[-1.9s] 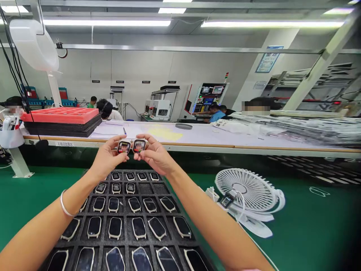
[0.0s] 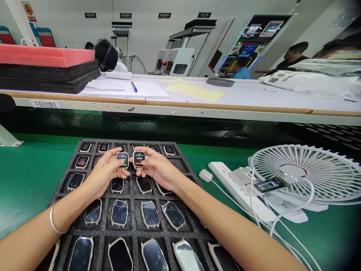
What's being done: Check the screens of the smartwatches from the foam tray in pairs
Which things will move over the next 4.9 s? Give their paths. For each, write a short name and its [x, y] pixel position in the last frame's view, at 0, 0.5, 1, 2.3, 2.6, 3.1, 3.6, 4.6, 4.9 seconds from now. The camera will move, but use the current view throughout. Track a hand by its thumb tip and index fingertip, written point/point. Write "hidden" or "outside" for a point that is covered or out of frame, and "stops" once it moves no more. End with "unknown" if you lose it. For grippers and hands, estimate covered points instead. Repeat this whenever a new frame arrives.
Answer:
right hand: [140, 163]/[135, 150] [141, 164]/[138, 149] [142, 164]/[138, 149] [142, 166]/[138, 148] [141, 159]/[138, 149] [142, 159]/[137, 150] [141, 156]/[136, 150] [139, 162]/[135, 149] [138, 164]/[135, 149]

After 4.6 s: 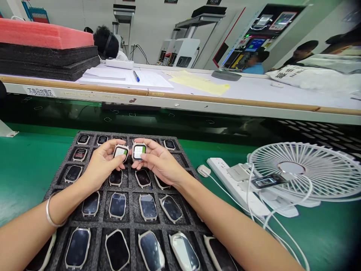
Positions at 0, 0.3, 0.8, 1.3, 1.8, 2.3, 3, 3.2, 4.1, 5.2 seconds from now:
right hand: [139, 155]/[135, 142] [138, 157]/[135, 142] [138, 158]/[137, 141] [140, 151]/[137, 143] [137, 157]/[137, 142] [141, 147]/[139, 145] [137, 158]/[138, 142] [138, 158]/[139, 141] [138, 157]/[140, 143] [149, 151]/[143, 139]

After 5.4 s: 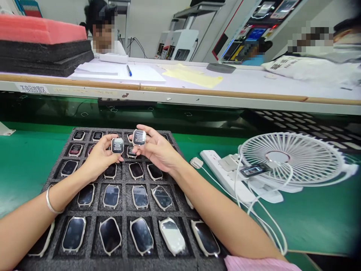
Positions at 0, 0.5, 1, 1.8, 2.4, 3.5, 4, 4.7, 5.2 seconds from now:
silver square smartwatch: [117, 146] [152, 149] stops
silver square smartwatch: [139, 138] [172, 149] [171, 150] stops
silver square smartwatch: [69, 168] [69, 168] [69, 168] [79, 145] [108, 151] [107, 155] stops
silver square smartwatch: hidden [91, 169] [91, 169] [107, 160] [120, 154] stops
left hand: [124, 155]/[119, 138] [156, 157]/[153, 144] [81, 156]/[75, 159] [85, 151]/[84, 147] [116, 153]/[116, 147] [116, 158]/[115, 149] stops
right hand: [138, 147]/[137, 127] [171, 157]/[165, 144] [149, 158]/[140, 150] [98, 162]/[107, 157] [121, 159]/[118, 147] [126, 161]/[118, 147] stops

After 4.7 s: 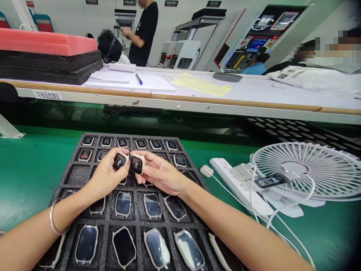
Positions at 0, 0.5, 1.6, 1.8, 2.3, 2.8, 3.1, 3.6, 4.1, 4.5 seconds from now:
silver square smartwatch: [120, 161] [120, 161] [119, 159] [121, 157] [125, 158] [126, 160] [127, 160] [127, 159] [128, 162] [128, 162]
silver square smartwatch: [137, 163] [137, 163] [137, 162] [141, 157] [142, 157] [143, 159] stops
left hand: [130, 165]/[129, 153] [130, 165]/[130, 153] [131, 162]/[126, 149] [125, 153]/[123, 144] [123, 152]/[126, 147] [129, 162]/[128, 152] [130, 162]/[128, 153] [131, 168]/[129, 152] [130, 161]/[131, 155] [130, 162]/[131, 155]
right hand: [142, 169]/[131, 154] [142, 168]/[132, 155] [142, 165]/[132, 153] [145, 155]/[135, 147] [144, 161]/[138, 149] [142, 162]/[138, 152] [141, 164]/[137, 153] [140, 169]/[137, 150] [141, 161]/[139, 154] [140, 166]/[139, 155]

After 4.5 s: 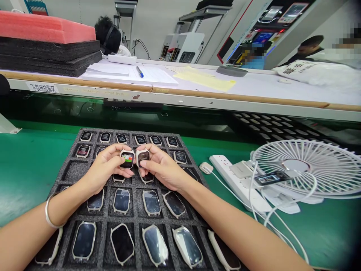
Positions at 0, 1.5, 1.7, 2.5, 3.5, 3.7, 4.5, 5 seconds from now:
silver square smartwatch: [127, 159] [112, 165] [124, 154] stops
silver square smartwatch: [143, 158] hidden [173, 224] [145, 156] stops
left hand: [129, 158]/[130, 152] [131, 192]/[130, 141] [134, 165]/[130, 138] [127, 151]/[128, 146] [129, 156]/[128, 147] [132, 163]/[129, 147] [131, 165]/[129, 146] [131, 166]/[128, 147]

